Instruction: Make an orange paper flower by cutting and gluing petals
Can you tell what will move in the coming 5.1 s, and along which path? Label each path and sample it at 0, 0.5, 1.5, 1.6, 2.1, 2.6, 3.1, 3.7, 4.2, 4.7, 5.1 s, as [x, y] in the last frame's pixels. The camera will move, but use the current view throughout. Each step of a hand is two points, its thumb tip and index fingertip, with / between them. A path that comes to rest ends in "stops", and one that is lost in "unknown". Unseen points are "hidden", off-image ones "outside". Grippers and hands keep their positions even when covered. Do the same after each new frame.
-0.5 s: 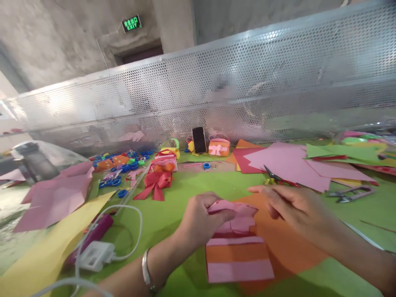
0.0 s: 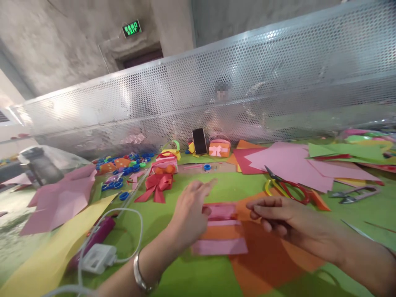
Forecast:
pink and orange paper handbag: [220, 229] [236, 219] [241, 204] [240, 204] [241, 205] [240, 208] [241, 205] [243, 207] [240, 203] [241, 205] [244, 207]
left hand: [207, 210]/[221, 185] [218, 207]/[228, 196] [231, 198]/[230, 202] [231, 196]/[230, 202] [227, 192]/[224, 198] [230, 215]/[219, 197] [224, 210]/[221, 198] [215, 215]/[221, 211] [218, 213]/[222, 211] [219, 211]/[222, 210] [219, 209]/[225, 212]

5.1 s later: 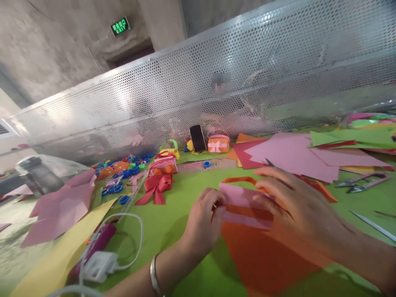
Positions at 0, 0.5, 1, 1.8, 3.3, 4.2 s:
pink and orange paper handbag: [245, 205] [247, 199] [239, 211] [227, 196] [233, 211] [240, 210]
left hand: [220, 209]/[226, 212] [236, 208]/[218, 185] [263, 225]/[253, 219] [230, 202]/[223, 200] [243, 211]/[240, 204] [222, 192]/[219, 193]
right hand: [256, 195]/[259, 197] [253, 194]/[251, 191] [250, 218]/[236, 195] [256, 193]/[257, 192] [243, 218]/[252, 219] [248, 210]/[250, 212]

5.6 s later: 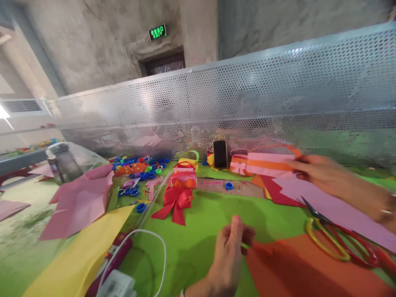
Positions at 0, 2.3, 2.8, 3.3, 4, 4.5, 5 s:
pink and orange paper handbag: [270, 164] [243, 171] stops
orange paper sheet: [309, 271] [309, 271] [309, 271] [310, 286] outside outside outside
scissors with red and yellow handles: [334, 235] [334, 235] [334, 235] [334, 235] [334, 235] [340, 222] [350, 216]

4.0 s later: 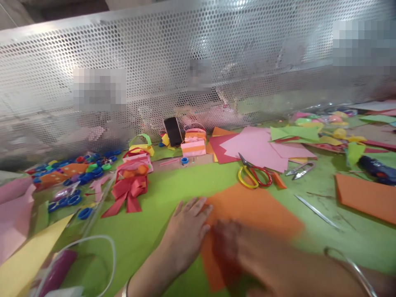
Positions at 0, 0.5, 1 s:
orange paper sheet: [251, 223] [261, 238] [240, 235]
scissors with red and yellow handles: [253, 174] [256, 168] [260, 162]
left hand: [204, 225]/[213, 207] [235, 281]/[237, 234] [176, 204]/[169, 217]
right hand: [239, 291]/[218, 259] [263, 182]/[258, 176] [256, 217]/[240, 213]

